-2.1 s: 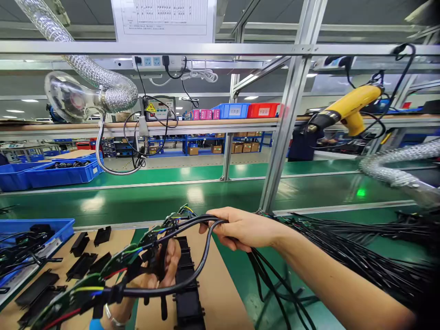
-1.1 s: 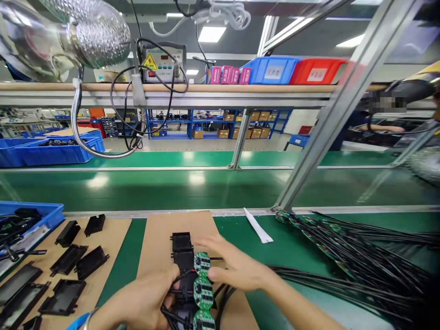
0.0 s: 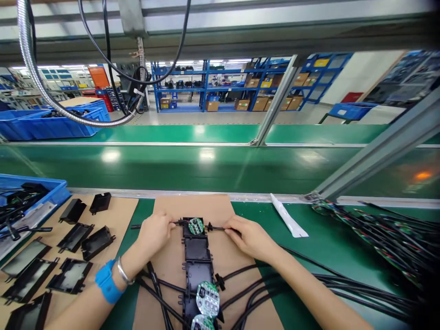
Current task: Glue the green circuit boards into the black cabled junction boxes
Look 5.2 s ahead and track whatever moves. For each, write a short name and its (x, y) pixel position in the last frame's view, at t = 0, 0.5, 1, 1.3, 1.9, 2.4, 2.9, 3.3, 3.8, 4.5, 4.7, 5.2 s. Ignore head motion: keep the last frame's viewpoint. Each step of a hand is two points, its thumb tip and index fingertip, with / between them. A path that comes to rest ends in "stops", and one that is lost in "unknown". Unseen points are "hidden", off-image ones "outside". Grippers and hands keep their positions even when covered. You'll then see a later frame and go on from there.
round green circuit board with black cables: (208, 299) (208, 299) (204, 295) (197, 248) (194, 247) stops
round green circuit board with black cables: (203, 324) (203, 324) (203, 324) (203, 324) outside (200, 280) stops
round green circuit board with black cables: hidden hidden hidden hidden outside outside outside outside outside (198, 318) stops
left hand: (171, 223)/(171, 227) (168, 233)/(170, 228) (177, 276)/(181, 278) (174, 246)/(174, 251) outside (181, 272)/(180, 276) outside outside (165, 307)/(158, 317) outside outside outside
right hand: (228, 229)/(224, 233) (223, 230)/(218, 229) (214, 302)/(214, 290) (212, 246)/(210, 241) outside (226, 270)/(225, 278) outside outside (236, 323)/outside outside outside (269, 305)/(256, 294)

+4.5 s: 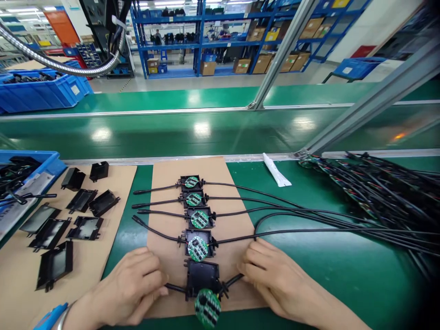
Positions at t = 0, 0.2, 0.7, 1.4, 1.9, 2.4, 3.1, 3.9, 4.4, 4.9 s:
round green circuit board with black cables: (208, 307) (207, 285) (205, 281) hidden hidden hidden hidden hidden hidden hidden
white glue tube: (276, 172) (276, 172) (276, 172) (214, 185) (201, 190) (198, 189) (195, 164) (202, 166) (210, 168) (207, 163)
left hand: (161, 282)/(165, 286) (159, 275)/(157, 283) (160, 268)/(157, 274) (229, 204)/(222, 216) (210, 204)/(206, 220) (187, 178)/(194, 201) (202, 213)/(202, 193) (198, 214)/(200, 194) stops
right hand: (250, 270)/(248, 281) (249, 266)/(250, 277) (256, 231)/(246, 226) (229, 178)/(229, 186) (210, 197)/(211, 208) (193, 173)/(182, 168) (175, 143)/(180, 158) (178, 145)/(185, 160) (186, 147)/(190, 162) (185, 144)/(189, 159)

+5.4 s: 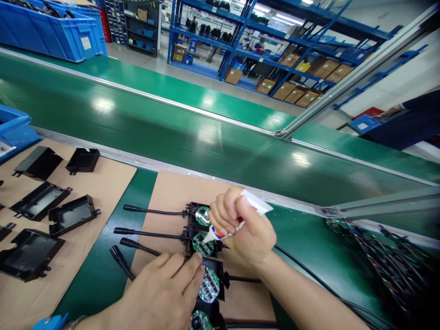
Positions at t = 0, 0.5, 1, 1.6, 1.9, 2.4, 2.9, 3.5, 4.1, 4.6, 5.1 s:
white glue tube: (238, 216) (225, 221) (237, 229) (237, 220) (244, 273) (247, 295) (256, 292) (279, 299) hidden hidden outside
left hand: (197, 293)/(204, 266) (188, 293)/(202, 266) (187, 301)/(203, 271) (186, 299)/(203, 270) outside/(205, 319) outside/(204, 315) outside/(206, 314) outside/(206, 320) outside outside outside
right hand: (243, 195)/(237, 219) (224, 202)/(224, 226) (240, 211)/(240, 235) (242, 206)/(239, 227) (263, 251)/(253, 279) (253, 277)/(246, 302) (265, 273)/(256, 298) (291, 270)/(277, 294) outside outside outside

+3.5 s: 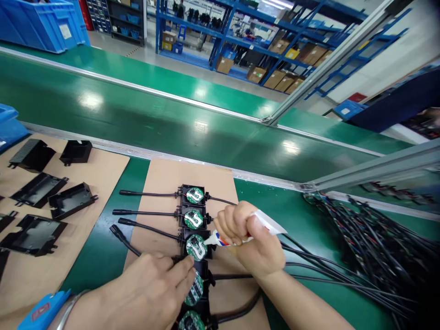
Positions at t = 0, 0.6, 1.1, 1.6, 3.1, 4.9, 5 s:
white glue tube: (242, 232) (211, 295) (227, 310) (224, 287) outside (279, 182) (280, 185)
left hand: (182, 298)/(197, 273) outside/(186, 316) outside/(186, 321) outside/(184, 322) outside outside/(155, 326) outside/(156, 323)
right hand: (255, 215)/(246, 237) (215, 294)/(213, 311) (232, 309)/(231, 325) (227, 278)/(224, 298) outside (280, 185)/(285, 184) (279, 189)/(285, 186)

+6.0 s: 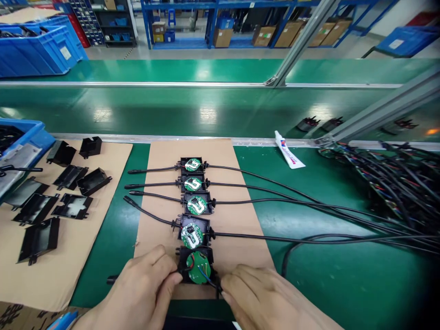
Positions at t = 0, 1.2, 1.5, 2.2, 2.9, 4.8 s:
round green circuit board with black cables: (192, 236) (192, 236) (192, 236) (192, 236) (192, 236) (200, 232)
round green circuit board with black cables: (198, 268) (192, 260) (195, 261) (197, 256) (195, 258) (189, 262)
left hand: (172, 273)/(174, 283) (165, 270)/(181, 255) (180, 283)/(196, 273) (182, 286)/(207, 266) (190, 294)/(207, 266) (180, 224)/(181, 229)

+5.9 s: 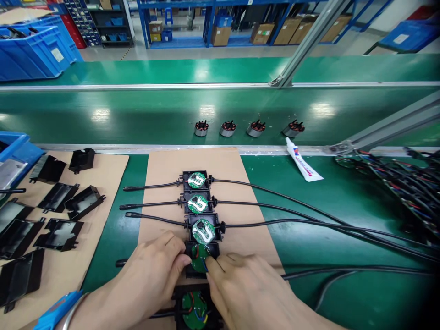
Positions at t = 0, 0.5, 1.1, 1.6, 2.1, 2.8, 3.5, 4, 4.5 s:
left hand: (181, 253)/(184, 258) (175, 256)/(183, 260) (173, 271)/(182, 262) (181, 276)/(197, 266) (185, 282)/(201, 278) (186, 293)/(212, 264) (191, 288)/(214, 259) (173, 259)/(178, 260) (176, 262)/(179, 266)
right hand: (215, 277)/(214, 283) (216, 275)/(199, 255) (214, 274)/(199, 256) (220, 280)/(204, 264) (232, 276)/(225, 285) (236, 272)/(229, 271) (231, 257)/(217, 259) (191, 297)/(188, 260) (192, 294)/(185, 271)

